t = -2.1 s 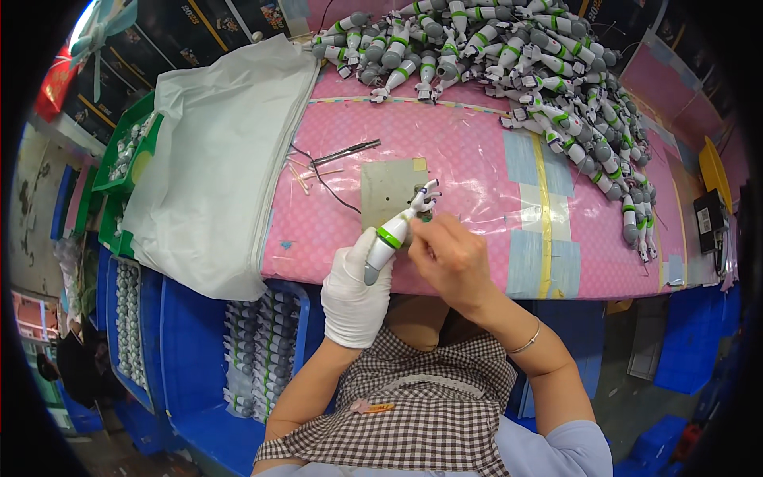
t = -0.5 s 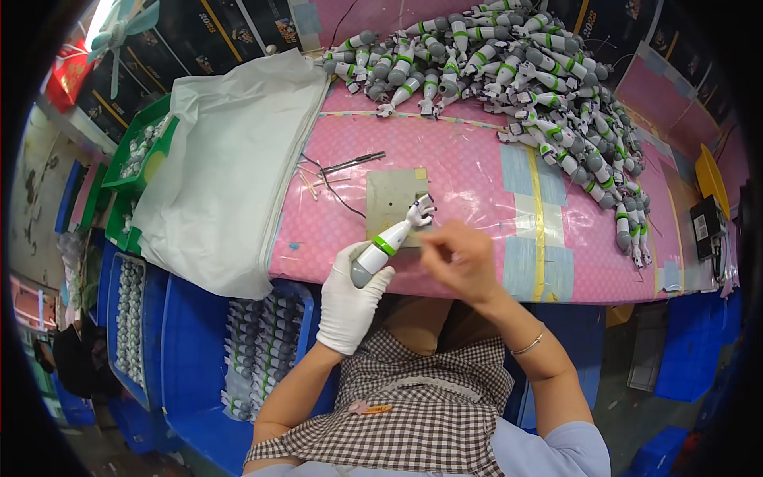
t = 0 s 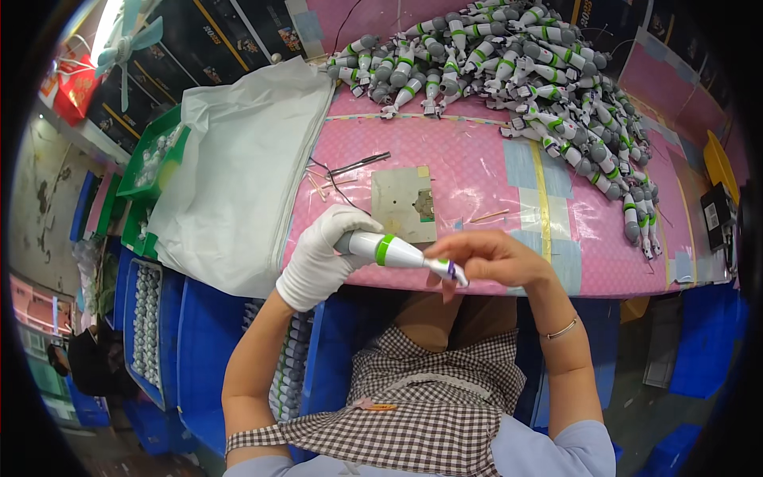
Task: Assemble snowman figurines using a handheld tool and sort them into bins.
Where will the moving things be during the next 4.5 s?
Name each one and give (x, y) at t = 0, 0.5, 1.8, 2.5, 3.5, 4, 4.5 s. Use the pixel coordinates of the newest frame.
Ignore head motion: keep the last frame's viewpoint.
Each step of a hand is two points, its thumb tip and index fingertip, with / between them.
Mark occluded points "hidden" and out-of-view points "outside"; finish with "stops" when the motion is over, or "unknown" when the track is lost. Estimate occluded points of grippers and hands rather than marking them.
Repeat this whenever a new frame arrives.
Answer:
white, green and grey toy limb: (391, 252) (385, 226) (420, 292) (404, 267) (408, 260) (402, 263) (402, 267)
thin wooden cotton swab: (489, 217) (489, 217) (489, 217) (489, 217) (489, 217) (489, 217) (414, 228)
left hand: (367, 256)/(370, 225) (363, 204)/(356, 170) (430, 281)/(434, 281) (417, 264)/(414, 258) (418, 252)/(419, 250) (406, 245)/(412, 248) (408, 247)/(406, 230)
right hand: (464, 276)/(429, 254) (425, 295)/(399, 287) (462, 200)/(451, 200) (444, 209)/(442, 204) (442, 211)/(444, 208) (478, 186)/(478, 183) (429, 242)/(424, 232)

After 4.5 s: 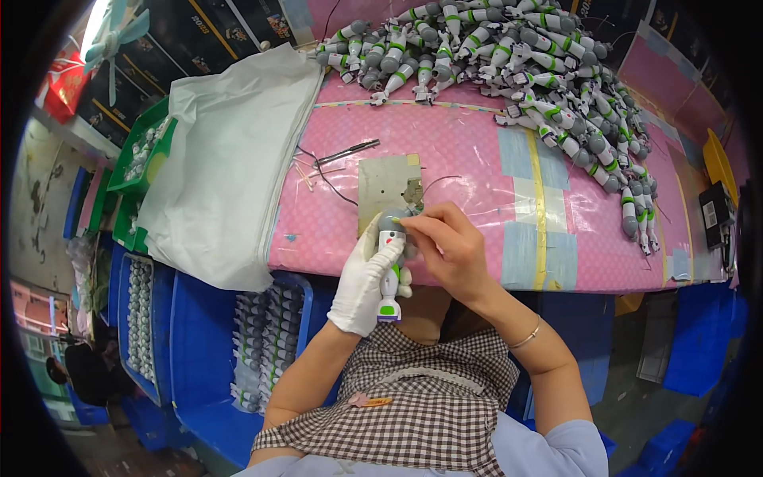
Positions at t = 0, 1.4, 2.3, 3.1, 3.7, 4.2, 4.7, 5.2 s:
white, green and grey toy limb: (390, 260) (388, 255) (396, 249) (400, 250) (400, 250) (293, 285) (237, 375) hidden
thin wooden cotton swab: (399, 222) (406, 222) (409, 219) (407, 227) (421, 220) (486, 194) hidden hidden
left hand: (396, 240)/(395, 221) (396, 237)/(391, 214) (399, 236)/(388, 209) (402, 234)/(388, 207) (404, 238)/(393, 211) (270, 264)/(307, 284) (241, 375)/(234, 370) (268, 363)/(260, 354)
right hand: (418, 234)/(413, 224) (421, 230)/(415, 222) (419, 231)/(412, 224) (420, 231)/(415, 222) (432, 228)/(428, 220) (494, 198)/(490, 192) (503, 184)/(508, 168) (539, 194)/(539, 177)

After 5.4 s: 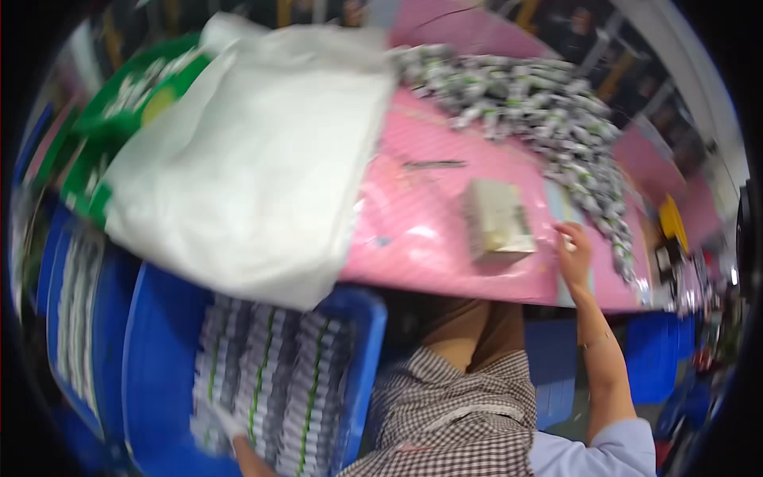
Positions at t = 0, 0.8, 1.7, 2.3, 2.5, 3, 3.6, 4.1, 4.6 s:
white, green and grey toy limb: hidden (551, 147) (535, 209) (518, 298) (522, 306) (509, 274) (507, 271) (502, 271) (517, 268)
left hand: (237, 398)/(215, 388) (403, 221)/(389, 184) (526, 181)/(525, 178) (508, 254)/(530, 275) (538, 285)/(530, 288) (531, 263)/(520, 261) (532, 256)/(520, 261) (527, 255)/(517, 257) (529, 253)/(518, 245)
right hand: (566, 235)/(566, 226) (564, 166)/(565, 154) (549, 274)/(546, 238) (568, 211)/(555, 201) (563, 224)/(551, 217) (543, 227)/(536, 224) (532, 230)/(528, 227) (531, 229)/(527, 230) (547, 248)/(552, 247)

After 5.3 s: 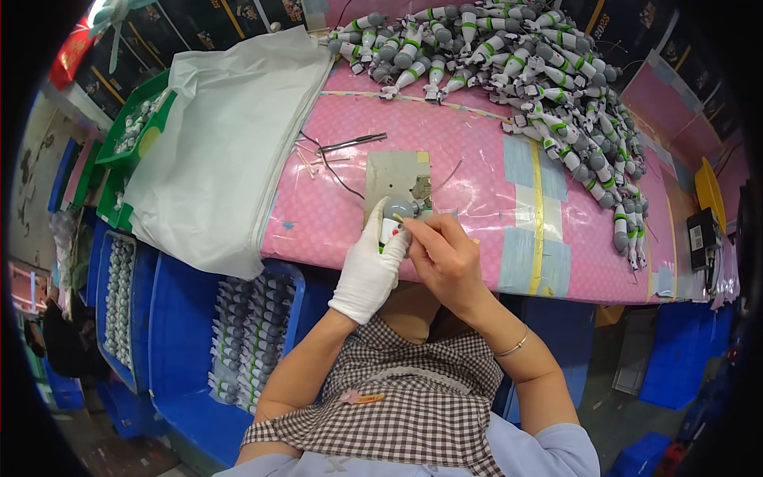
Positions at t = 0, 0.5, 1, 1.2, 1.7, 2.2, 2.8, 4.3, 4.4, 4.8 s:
white, green and grey toy limb: (392, 233) (396, 233) (397, 233) (397, 230) (401, 230) (348, 263) (262, 298) (219, 380) (223, 367) hidden
thin wooden cotton swab: (402, 219) (407, 226) (406, 222) (404, 217) (410, 228) (483, 199) hidden hidden hidden hidden
left hand: (404, 232)/(384, 205) (406, 232)/(385, 206) (406, 234)/(386, 207) (408, 230)/(387, 205) (408, 233)/(389, 203) (299, 209)/(366, 199) (224, 268)/(257, 247) (229, 374)/(229, 369) (232, 366)/(232, 360) (237, 372)/(231, 368)
right hand: (418, 240)/(410, 222) (421, 244)/(414, 228) (420, 240)/(412, 224) (419, 234)/(412, 219) (429, 243)/(421, 230) (492, 210)/(489, 200) (481, 211)/(483, 199) (509, 197)/(518, 183) (530, 194)/(536, 181) (511, 138)/(511, 133)

